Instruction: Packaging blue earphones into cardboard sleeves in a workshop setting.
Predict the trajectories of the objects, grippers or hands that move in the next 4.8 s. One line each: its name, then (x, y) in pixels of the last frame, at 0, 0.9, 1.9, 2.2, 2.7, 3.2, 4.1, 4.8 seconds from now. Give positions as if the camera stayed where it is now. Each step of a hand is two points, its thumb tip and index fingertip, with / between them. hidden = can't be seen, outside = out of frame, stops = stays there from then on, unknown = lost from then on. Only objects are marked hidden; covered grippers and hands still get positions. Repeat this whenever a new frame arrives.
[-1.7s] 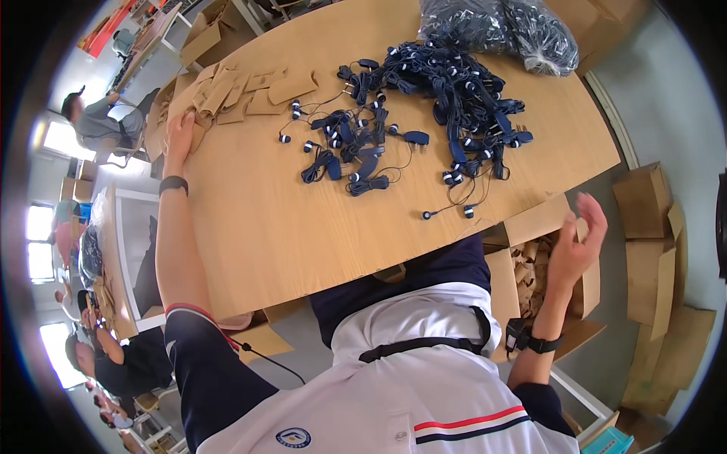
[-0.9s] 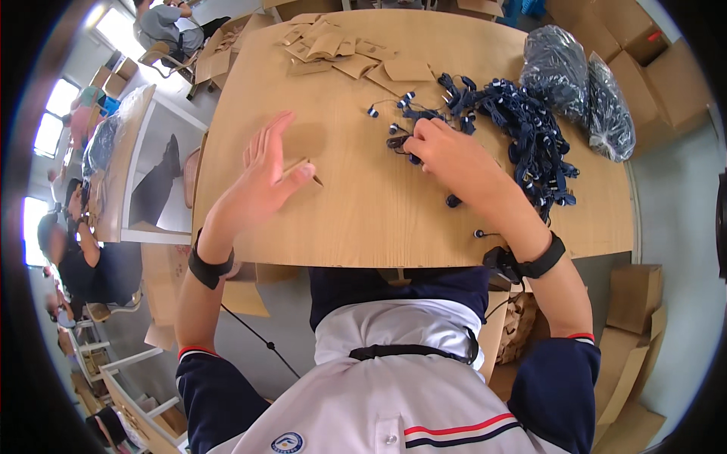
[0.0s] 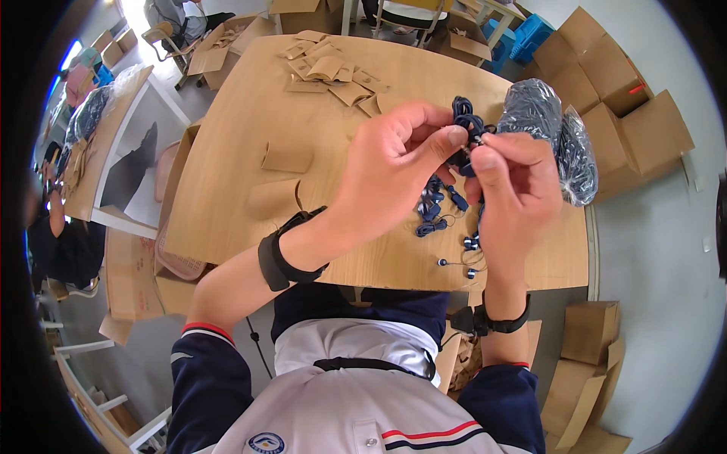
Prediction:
coiled blue earphones: (466, 131) (548, 161) (470, 235) (419, 246) (420, 254) hidden hidden hidden
brown cardboard sleeve: (274, 199) (247, 211) (388, 262) (365, 261) (393, 277) (367, 276) (399, 220) (426, 272)
left hand: (457, 130)/(459, 125) (294, 237)/(287, 215) (439, 276)/(438, 247) (431, 276)/(437, 247) (413, 280)/(419, 271) (403, 281)/(403, 278) (434, 255)/(440, 215) (414, 282)/(385, 252)
right hand: (489, 149)/(508, 131) (549, 169)/(563, 144) (478, 257)/(478, 188) (416, 260)/(402, 228) (401, 269)/(397, 247) (401, 276)/(402, 256) (454, 266)/(454, 249) (394, 292)/(370, 265)

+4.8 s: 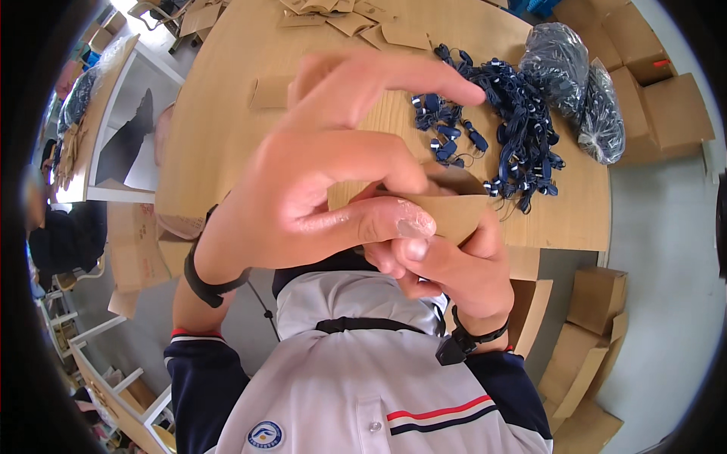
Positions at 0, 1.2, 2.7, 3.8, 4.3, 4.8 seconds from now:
brown cardboard sleeve: (449, 211) hidden (457, 227) (455, 180) (474, 202) hidden
left hand: (428, 227)/(388, 186) (476, 221)/(485, 192) (429, 196)/(457, 204) (449, 215)/(455, 190) (462, 221)/(467, 196) (330, 401)/(369, 406)
right hand: (400, 241)/(369, 204) (482, 170)/(502, 152) (422, 213)/(433, 183) (475, 188)/(458, 162) (498, 220)/(499, 210) (546, 305)/(548, 304)

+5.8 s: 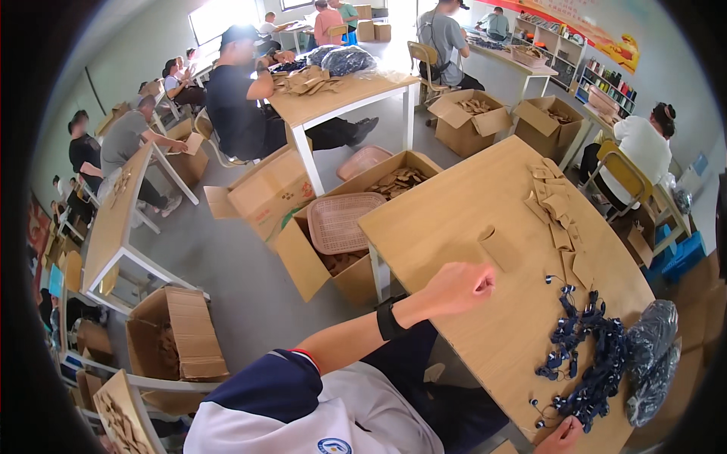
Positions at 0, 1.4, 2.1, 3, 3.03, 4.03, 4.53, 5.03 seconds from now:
left hand: (491, 286)/(487, 280) (487, 278)/(484, 274) (487, 277)/(490, 275) (490, 303)/(499, 267) (485, 305)/(495, 266) (477, 316)/(486, 267) (474, 321)/(483, 269) (478, 300)/(495, 254)
right hand: (572, 416)/(571, 417) (570, 413)/(574, 413) (576, 418)/(580, 417) (418, 371)/(424, 367) (416, 372)/(423, 368) (418, 369)/(424, 365) (417, 372)/(423, 368) (440, 422)/(450, 406)

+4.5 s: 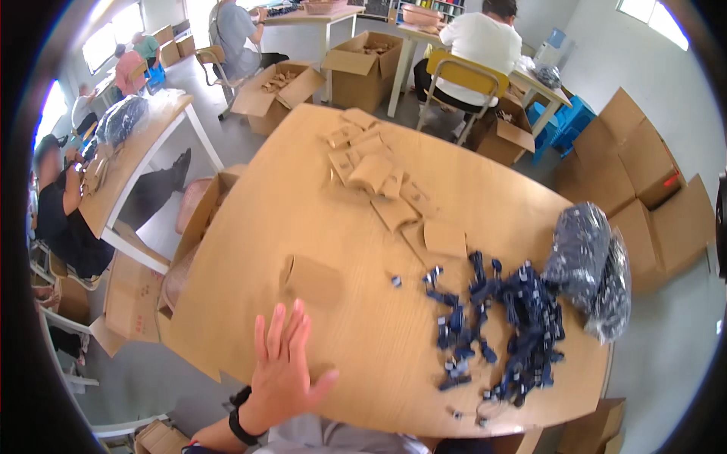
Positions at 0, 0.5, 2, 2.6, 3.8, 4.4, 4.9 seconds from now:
coiled blue earphones: (454, 381) (454, 381) (442, 385) (451, 396) (451, 391) (493, 430) outside
pile of flat cardboard sleeves: (373, 173) (373, 173) (373, 173) (369, 156) (356, 191) (311, 195) (311, 195)
left hand: (333, 371)/(302, 318) (321, 350)/(296, 306) outside (353, 100)/(341, 83) (449, 243)/(473, 226) (393, 413)/(411, 405) unknown
right hand: (351, 380)/(355, 372) (383, 452)/(382, 433) (434, 371)/(451, 361) (437, 387)/(450, 379) (437, 386)/(449, 378) (493, 428)/(518, 421) outside

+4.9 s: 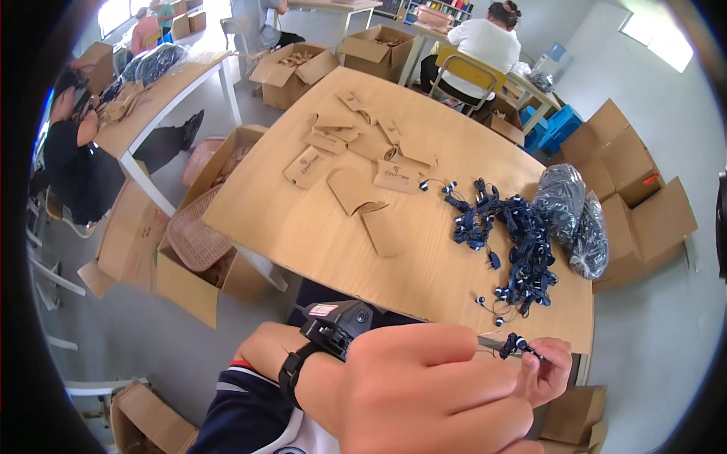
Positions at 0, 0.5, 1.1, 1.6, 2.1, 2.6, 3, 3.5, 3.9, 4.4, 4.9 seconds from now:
coiled blue earphones: (519, 346) (535, 312) (519, 306) (484, 311) (501, 307) (494, 295) (531, 288) (572, 230) (606, 218) (568, 286) (461, 280)
brown cardboard sleeve: (385, 229) (385, 229) (385, 229) (385, 229) (385, 229) (385, 229) (385, 229) (379, 236) (430, 273) (472, 304) (450, 295)
left hand: (559, 453)/(472, 433) (510, 330)/(516, 285) (492, 297)/(492, 281) (490, 300)/(484, 277) (482, 319)/(480, 305) (471, 324)/(464, 311) (448, 325)/(443, 323) (362, 232)/(388, 218) (444, 282)/(453, 269) (489, 320)/(493, 302) (479, 310)/(479, 301)
right hand: (526, 351)/(541, 348) (546, 320)/(562, 308) (547, 313)/(541, 299) (471, 328)/(494, 289) (503, 314)/(518, 283) (491, 307)/(503, 271) (532, 290)/(537, 272) (571, 231)/(585, 206) (612, 214)/(629, 197) (596, 313)/(600, 274) (473, 297)/(466, 279)

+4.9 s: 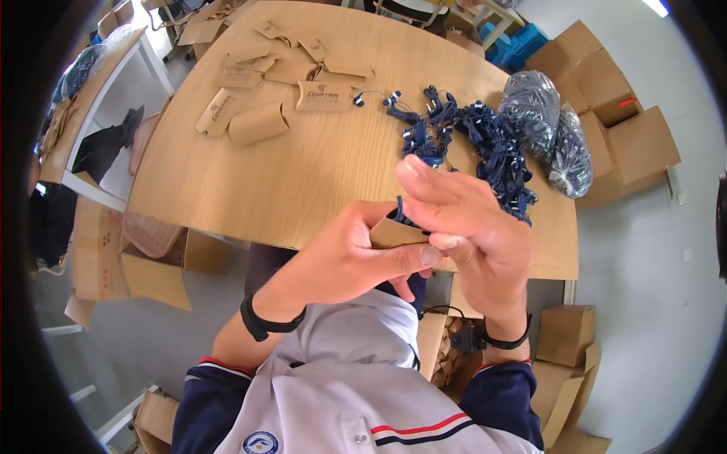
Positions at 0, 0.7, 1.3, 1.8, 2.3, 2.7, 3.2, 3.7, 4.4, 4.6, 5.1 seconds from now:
coiled blue earphones: (403, 213) hidden hidden (466, 217) hidden hidden hidden hidden hidden hidden hidden
brown cardboard sleeve: (398, 233) (380, 217) (454, 178) (445, 226) (436, 277) (444, 270) (433, 251) (475, 240) (417, 234) (421, 219) (431, 175)
left hand: (436, 253)/(438, 236) (401, 235)/(412, 228) (435, 222)/(446, 184) (394, 281)/(425, 292) (426, 294)/(438, 239) (418, 305)/(403, 264) (433, 251)/(424, 209) (438, 279)/(463, 256) (405, 258)/(435, 215) (439, 239)/(437, 228) (416, 215)/(430, 198)
right hand: (426, 235)/(410, 211) (423, 240)/(434, 203) (433, 236)/(463, 213) (445, 276)/(429, 172) (408, 297)/(387, 274) (428, 300)/(405, 296) (397, 267)/(409, 230) (448, 261)/(433, 221) (433, 246)/(440, 235) (454, 248)/(451, 247) (447, 225)/(452, 212)

